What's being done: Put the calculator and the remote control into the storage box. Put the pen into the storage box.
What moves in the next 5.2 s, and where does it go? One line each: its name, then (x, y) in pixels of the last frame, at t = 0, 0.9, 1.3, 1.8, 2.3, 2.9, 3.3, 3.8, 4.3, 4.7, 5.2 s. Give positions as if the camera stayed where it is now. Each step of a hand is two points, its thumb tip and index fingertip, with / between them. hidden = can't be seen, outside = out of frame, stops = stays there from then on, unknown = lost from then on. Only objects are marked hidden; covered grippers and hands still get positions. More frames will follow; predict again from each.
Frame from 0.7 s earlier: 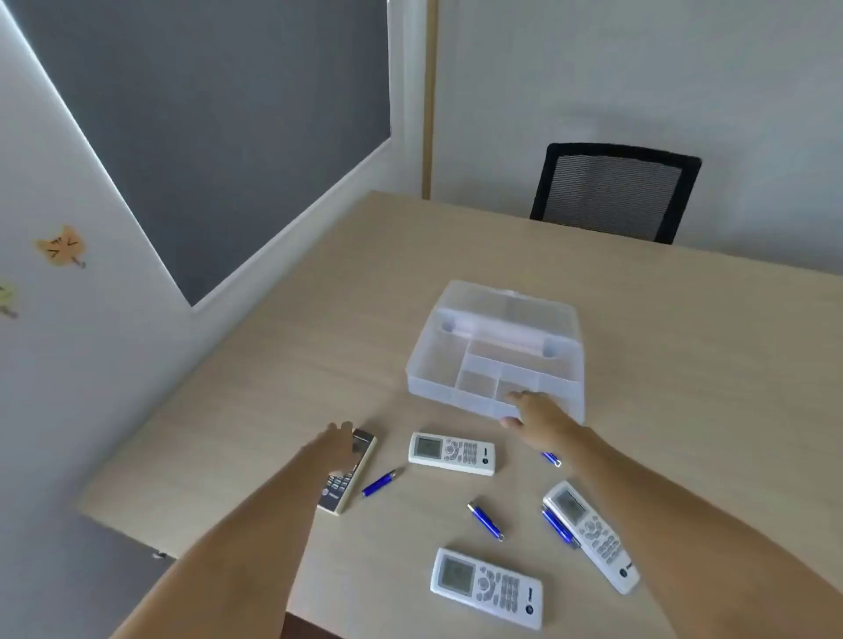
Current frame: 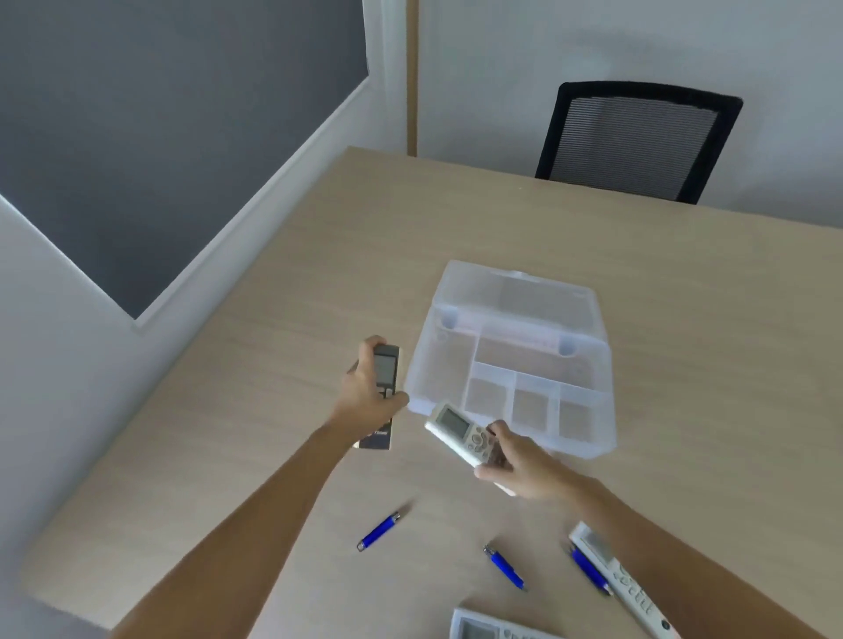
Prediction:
dark calculator: (379, 397) (450, 385) (458, 378) stops
white remote control: (470, 447) (510, 365) (519, 367) (519, 367) (519, 367) hidden hidden hidden hidden hidden hidden
white remote control: (503, 630) (503, 630) (503, 630) outside (507, 454) (530, 360) (521, 361) hidden hidden hidden hidden
white remote control: (626, 584) (626, 584) (626, 584) (623, 572) (674, 488) (637, 357) (557, 351) (515, 361) stops
blue pen: (506, 568) (506, 568) (506, 568) (506, 568) (506, 568) (506, 568) (506, 568) (506, 568) (506, 568) (508, 570) (512, 541)
blue pen: (567, 475) (567, 475) (567, 475) (567, 475) (567, 475) (567, 475) (567, 475) (567, 475) (578, 489) (589, 504) (584, 460)
left hand: (401, 394)/(386, 345) (451, 366)/(457, 347) (457, 387)/(458, 357) outside/(510, 621) (492, 489)/(500, 437) (528, 351)/(540, 346) (456, 337)/(457, 313) (414, 351)/(416, 325) (400, 502)/(384, 490) (486, 555)/(490, 548) (497, 541)/(507, 533)
right hand: (478, 471)/(486, 444) (516, 364)/(509, 357) (587, 385)/(577, 377) (624, 617)/(627, 557) (663, 514)/(671, 471) (642, 340)/(631, 344) (557, 337)/(551, 328) (517, 349)/(507, 349) (554, 508)/(556, 482) (580, 505)/(587, 513) (595, 558)/(610, 565)

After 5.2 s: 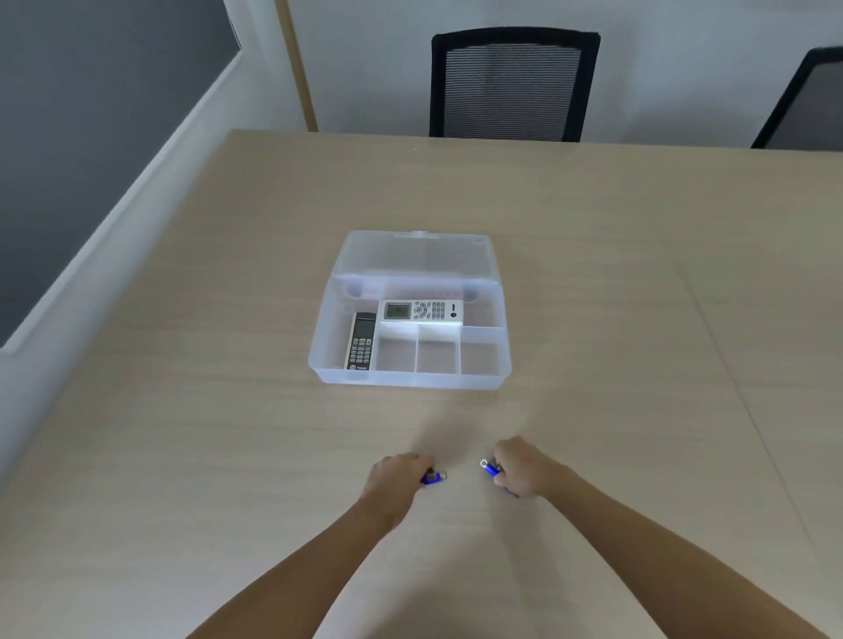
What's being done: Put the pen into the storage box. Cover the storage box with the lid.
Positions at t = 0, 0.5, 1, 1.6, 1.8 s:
blue pen: hidden (402, 373) (434, 360) (472, 345) (472, 345)
blue pen: (431, 477) (412, 374) (442, 360) (479, 342) (479, 342)
blue pen: (479, 389) (466, 348) (458, 341) (447, 330) (447, 330)
blue pen: (495, 472) (471, 356) (457, 339) stops
clear plastic storage box lid: (416, 256) (416, 256) (416, 256) (389, 244) (409, 233)
left hand: (417, 480)/(426, 471) (409, 376)/(409, 339) (479, 347)/(487, 343) (367, 356)/(301, 321) (377, 361)/(314, 335)
right hand: (505, 473)/(513, 475) (474, 360)/(475, 357) (498, 306)/(501, 310) (462, 265)/(473, 264) (478, 275)/(483, 259)

